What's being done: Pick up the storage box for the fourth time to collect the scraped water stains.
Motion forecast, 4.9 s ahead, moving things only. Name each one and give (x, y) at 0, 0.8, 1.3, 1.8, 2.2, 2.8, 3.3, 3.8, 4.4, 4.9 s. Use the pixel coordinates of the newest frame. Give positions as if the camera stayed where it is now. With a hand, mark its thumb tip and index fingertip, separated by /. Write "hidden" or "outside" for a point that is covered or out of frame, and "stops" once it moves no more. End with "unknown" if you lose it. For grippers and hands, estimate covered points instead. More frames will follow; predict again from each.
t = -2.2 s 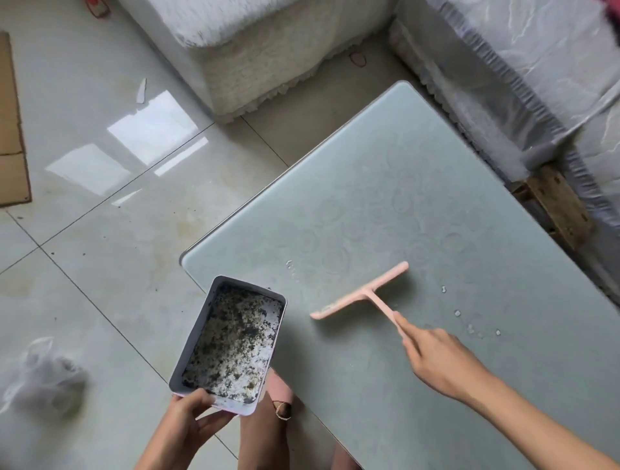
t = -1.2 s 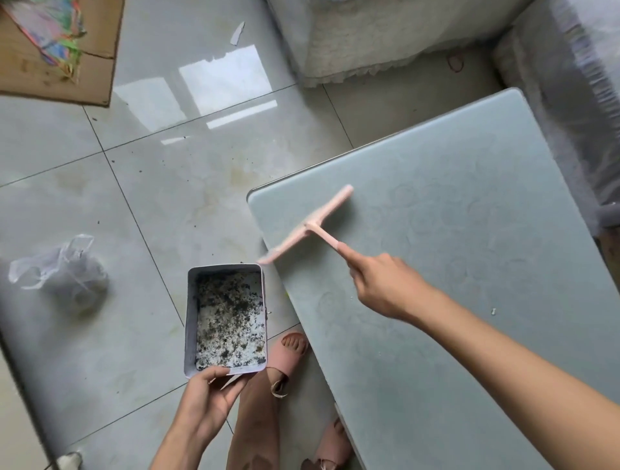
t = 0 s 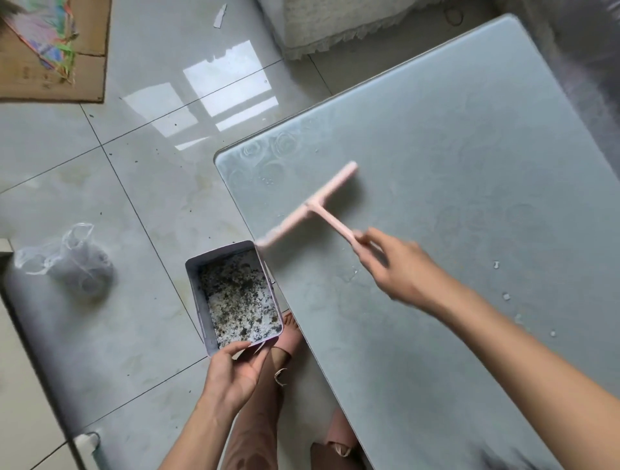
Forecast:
dirty rectangular storage box: (234, 298) (237, 304) (235, 298) (239, 296) (246, 306) (250, 313) (266, 345) (275, 367) (274, 362) (273, 360)
pink squeegee with grey grip: (335, 223) (344, 225) (319, 201) (342, 232) (397, 251) (421, 281) (502, 355) outside (605, 347) (567, 318)
left hand: (255, 346)/(264, 331) (256, 353)/(260, 339) (255, 344)/(252, 334) (266, 342)/(268, 327) (271, 355)/(270, 339) (279, 361)/(282, 342) (292, 389)/(298, 372) (307, 412)/(309, 389) (308, 410)/(303, 383) (304, 408)/(300, 381)
right hand: (357, 253)/(357, 250) (370, 233)/(357, 226) (344, 208)/(338, 213) (375, 272)/(355, 241) (426, 277)/(413, 259) (447, 311)/(436, 284) (558, 409)/(539, 387) outside outside (595, 316)/(606, 330)

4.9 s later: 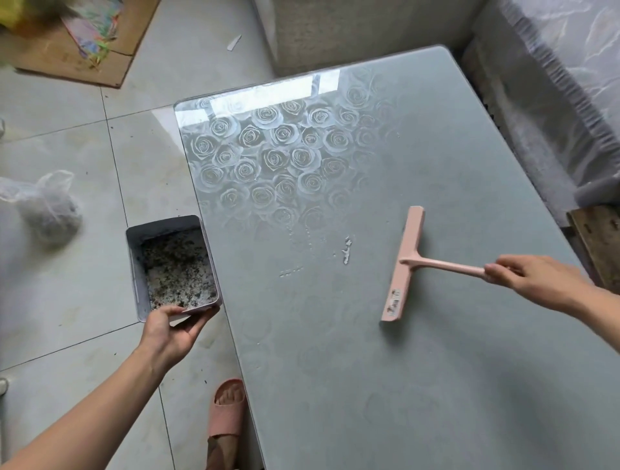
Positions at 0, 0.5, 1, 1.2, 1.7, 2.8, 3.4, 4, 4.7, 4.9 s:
dirty rectangular storage box: (173, 268) (174, 265) (172, 259) (171, 258) (169, 251) (169, 246) (169, 244) (171, 258) (180, 256) (180, 256)
pink squeegee with grey grip: (450, 266) (426, 254) (376, 242) (358, 242) (389, 236) (368, 220) (344, 222) (322, 229) (338, 235) (295, 240)
left hand: (189, 316)/(200, 307) (188, 314)/(200, 306) (187, 307)/(197, 296) (186, 307)/(197, 297) (189, 301)/(190, 291) (187, 291)/(192, 282) (185, 292)/(196, 284) (188, 303)/(196, 295) (188, 300)/(200, 290) (189, 298)/(198, 286)
right hand: (471, 261)/(484, 279) (458, 247)/(469, 262) (395, 236)/(410, 250) (399, 239)/(413, 251) (419, 246)/(433, 263) (400, 214)/(410, 230) (372, 212)/(393, 223) (354, 220)/(374, 231) (363, 229)/(372, 241) (316, 239)/(326, 250)

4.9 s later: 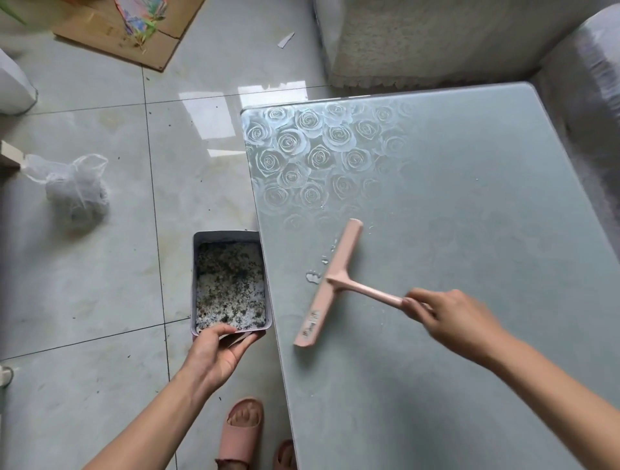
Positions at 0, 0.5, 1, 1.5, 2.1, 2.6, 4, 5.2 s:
dirty rectangular storage box: (232, 283) (230, 278) (229, 275) (223, 261) (220, 252) (220, 250) (226, 254) (229, 255)
pink squeegee with grey grip: (373, 293) (369, 271) (380, 263) (336, 233) (296, 230) (418, 204) (436, 280) (473, 301)
left hand: (238, 333)/(247, 320) (236, 329)/(244, 316) (235, 325)/(245, 311) (226, 314)/(234, 303) (220, 303)/(234, 293) (220, 301)/(226, 292) (237, 306)/(239, 299) (236, 308)/(242, 300)
right hand: (401, 299)/(408, 310) (388, 265)/(400, 279) (408, 249)/(421, 261) (369, 236)/(378, 239) (316, 239)/(311, 230) (427, 233)/(417, 210) (460, 318)/(459, 318) (505, 311)/(488, 301)

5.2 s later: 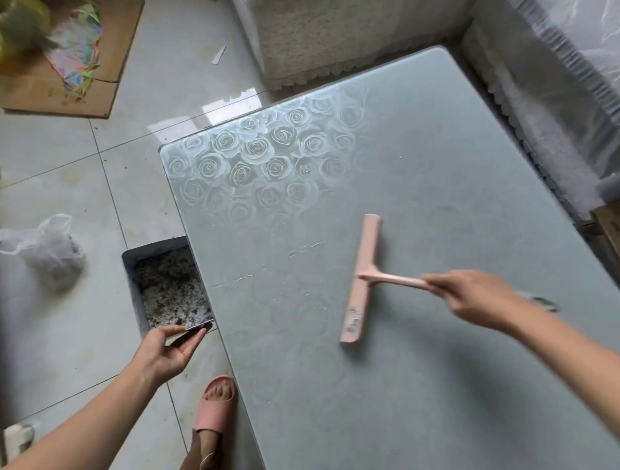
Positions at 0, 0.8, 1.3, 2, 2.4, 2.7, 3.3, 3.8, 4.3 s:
dirty rectangular storage box: (170, 288) (169, 289) (171, 290) (169, 290) (171, 289) (172, 290) (169, 289) (157, 266) (159, 265)
pink squeegee with grey grip: (403, 281) (352, 257) (325, 262) (237, 274) (211, 261) (238, 254) (209, 246) (219, 144) (232, 225)
left hand: (187, 335)/(192, 326) (190, 335)/(185, 327) (189, 335)/(184, 329) (185, 335)/(180, 328) (186, 336)/(187, 327) (185, 336)/(186, 328) (182, 335)/(180, 328) (164, 316)/(165, 307) (166, 310)/(169, 302)
right hand: (430, 285)/(419, 278) (369, 253)/(362, 248) (336, 256)/(334, 255) (257, 268)/(255, 269) (236, 255)/(231, 259) (252, 247)/(251, 250) (224, 247)/(224, 246) (231, 159)/(226, 153) (233, 241)/(219, 231)

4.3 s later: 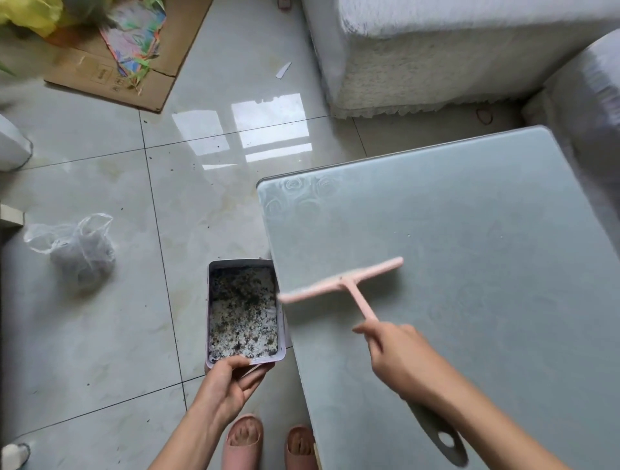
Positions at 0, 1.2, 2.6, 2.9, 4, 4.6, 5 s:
dirty rectangular storage box: (245, 314) (254, 323) (252, 319) (249, 319) (254, 326) (251, 335) (255, 338)
pink squeegee with grey grip: (363, 304) (577, 296) (360, 301) (413, 280) (410, 357) (396, 369) (504, 412)
left hand: (250, 369)/(256, 361) (266, 377)/(268, 368) (267, 374)/(264, 366) (266, 372)/(266, 364) (264, 378)/(262, 371) (269, 395)/(269, 380) (268, 397)/(268, 383)
right hand: (367, 325)/(343, 305) (607, 311)/(598, 317) (404, 284)/(385, 285) (439, 268)/(422, 266) (433, 396)/(420, 355) (422, 399)/(404, 357) (526, 425)/(495, 387)

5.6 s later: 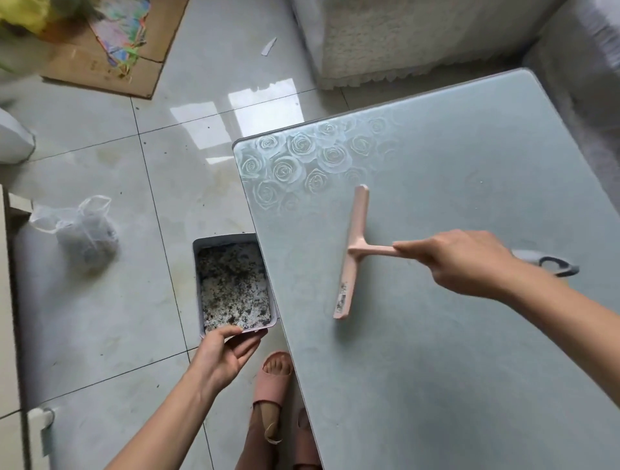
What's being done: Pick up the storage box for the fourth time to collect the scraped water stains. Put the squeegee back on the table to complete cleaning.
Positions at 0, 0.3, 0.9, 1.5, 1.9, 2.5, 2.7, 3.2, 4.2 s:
dirty rectangular storage box: (233, 286) (228, 281) (214, 287) outside hidden hidden hidden outside hidden
pink squeegee with grey grip: (386, 251) (288, 260) (270, 258) (138, 348) hidden hidden hidden outside hidden
left hand: (244, 338)/(241, 330) (241, 333)/(239, 327) (225, 340)/(228, 333) outside outside unknown
right hand: (409, 249)/(378, 237) (322, 252)/(286, 244) (295, 273)/(276, 249) (184, 409)/(164, 350) unknown

